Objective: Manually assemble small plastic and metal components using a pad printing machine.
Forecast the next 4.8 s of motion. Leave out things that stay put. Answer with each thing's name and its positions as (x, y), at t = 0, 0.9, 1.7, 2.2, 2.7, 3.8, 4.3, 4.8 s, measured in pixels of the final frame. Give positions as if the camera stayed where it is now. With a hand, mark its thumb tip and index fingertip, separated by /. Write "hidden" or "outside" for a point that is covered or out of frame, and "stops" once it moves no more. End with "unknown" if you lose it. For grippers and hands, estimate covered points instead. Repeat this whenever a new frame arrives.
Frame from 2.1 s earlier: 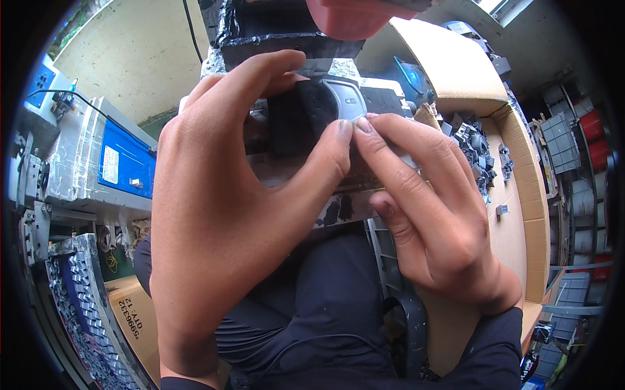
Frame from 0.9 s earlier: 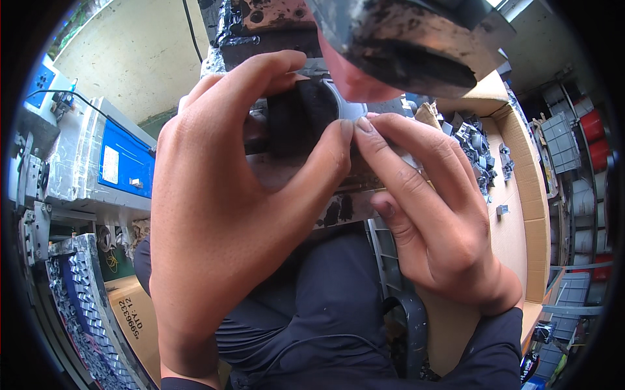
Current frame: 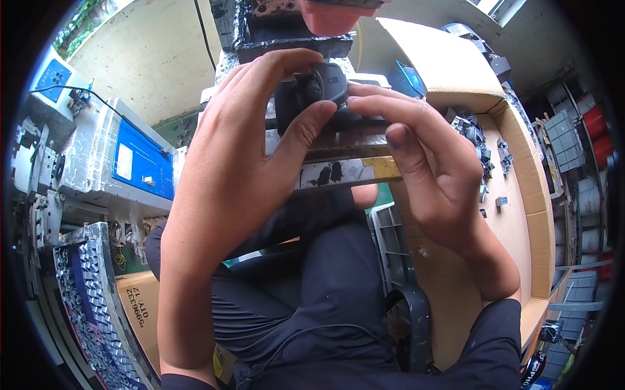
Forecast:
grey plastic button cap with lock symbol: (332, 83) (263, 292) (288, 339) (290, 343) (290, 344) stops
left hand: (321, 111)/(312, 63) (257, 301)/(261, 270) (271, 352)/(288, 323) (265, 358)/(289, 325) (263, 360)/(289, 328) (262, 361)/(291, 331) (267, 363)/(292, 331) (270, 369)/(289, 331)

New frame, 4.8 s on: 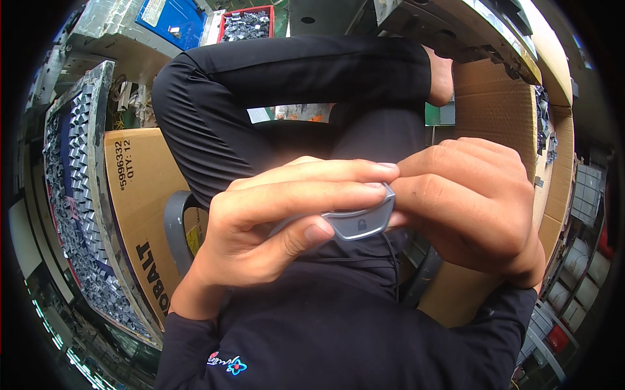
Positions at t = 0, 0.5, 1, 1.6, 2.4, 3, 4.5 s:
grey plastic button cap with lock symbol: (360, 221) (367, 217) (366, 218) (316, 148) (65, 175) (73, 195) (85, 199)
left hand: (337, 252)/(366, 193) (349, 279)/(355, 164) (350, 262)/(357, 169) (310, 190)/(299, 110) (210, 85)/(217, 78) (218, 82)/(225, 72) (216, 83)/(221, 85)
right hand: (394, 220)/(404, 191) (406, 197)/(404, 176) (405, 197)/(405, 176) (334, 168)/(309, 115) (73, 170)/(53, 175) (78, 204)/(71, 204) (84, 197)/(80, 199)

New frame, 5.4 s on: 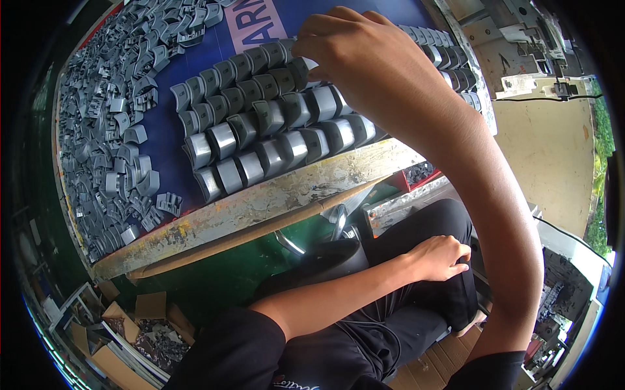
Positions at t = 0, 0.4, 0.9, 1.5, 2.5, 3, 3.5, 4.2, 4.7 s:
grey plastic button cap with lock symbol: (305, 71) (302, 64) (310, 54) (308, 70) stops
right hand: (322, 65)/(307, 48) (317, 61)/(304, 45) (319, 57)/(300, 32) (318, 70)/(305, 56) (328, 68)/(314, 48) (321, 68)/(309, 48) (322, 67)/(310, 46) (335, 101)/(326, 78) (341, 104)/(334, 83)

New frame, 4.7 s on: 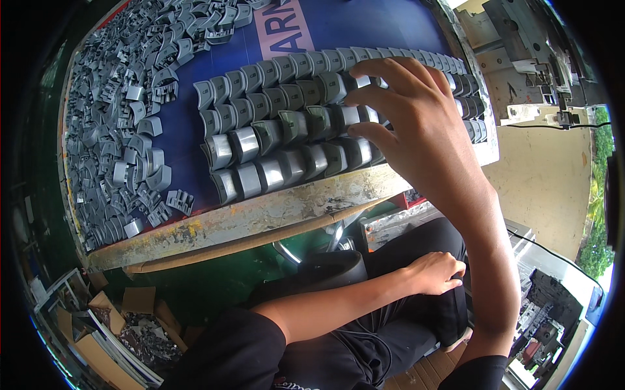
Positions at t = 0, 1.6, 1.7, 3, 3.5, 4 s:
left hand: (456, 284)/(449, 275) (421, 301)/(419, 297) (408, 305)/(407, 302) (357, 294)/(358, 293) (367, 302)/(365, 298) (383, 308)/(381, 305)
right hand: (362, 122)/(357, 101) outside/(457, 387) (451, 388)/(453, 384) (434, 384)/(444, 381) unknown

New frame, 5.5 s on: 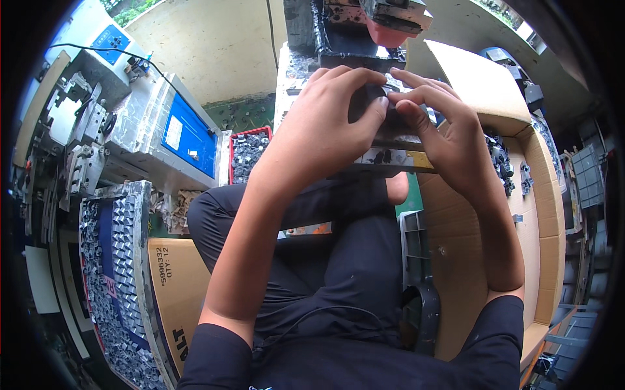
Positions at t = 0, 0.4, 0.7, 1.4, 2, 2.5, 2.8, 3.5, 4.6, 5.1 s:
left hand: (380, 103)/(375, 80) (391, 112)/(375, 87) (386, 115)/(370, 92) (384, 113)/(369, 89) (383, 109)/(364, 84) (382, 102)/(358, 75) (382, 104)/(371, 82) (375, 107)/(363, 79) (384, 107)/(366, 77) (383, 105)/(366, 75)
right hand: (399, 110)/(399, 101) (410, 142)/(417, 125) unknown

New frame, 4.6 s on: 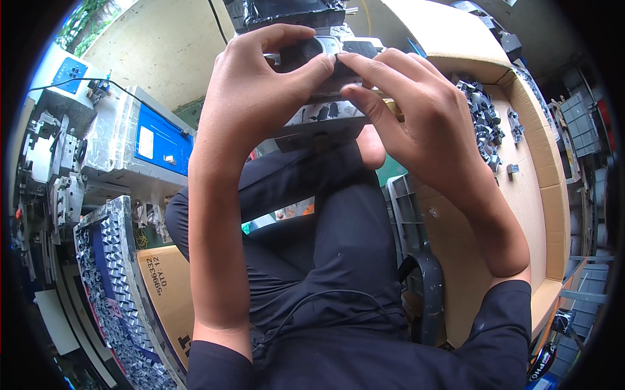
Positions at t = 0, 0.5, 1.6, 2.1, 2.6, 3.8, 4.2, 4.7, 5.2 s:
left hand: (329, 60)/(308, 36) (328, 59)/(308, 34) (329, 60)/(306, 33) (330, 62)/(297, 29) stops
right hand: (357, 93)/(349, 60) (353, 96)/(348, 57) (351, 119)/(363, 102) (346, 122)/(357, 109) stops

